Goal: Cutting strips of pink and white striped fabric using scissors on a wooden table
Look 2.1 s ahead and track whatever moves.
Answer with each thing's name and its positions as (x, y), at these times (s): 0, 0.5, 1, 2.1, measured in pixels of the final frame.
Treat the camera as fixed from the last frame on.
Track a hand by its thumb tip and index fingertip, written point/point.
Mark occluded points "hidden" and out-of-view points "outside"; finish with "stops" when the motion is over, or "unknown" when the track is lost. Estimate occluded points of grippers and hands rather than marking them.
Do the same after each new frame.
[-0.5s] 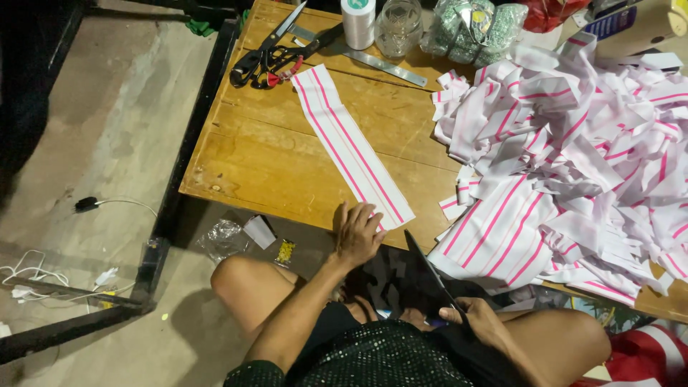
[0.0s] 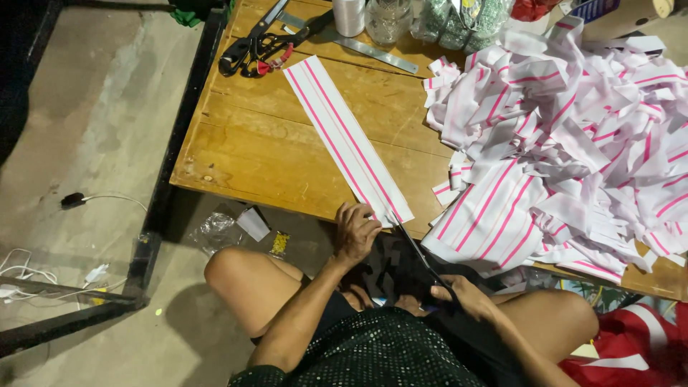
large black scissors: (428, 267) (424, 262) (423, 262) (414, 248)
right hand: (430, 289)/(430, 297) (417, 283)/(430, 294) (420, 289)/(432, 298) (402, 265)/(416, 274)

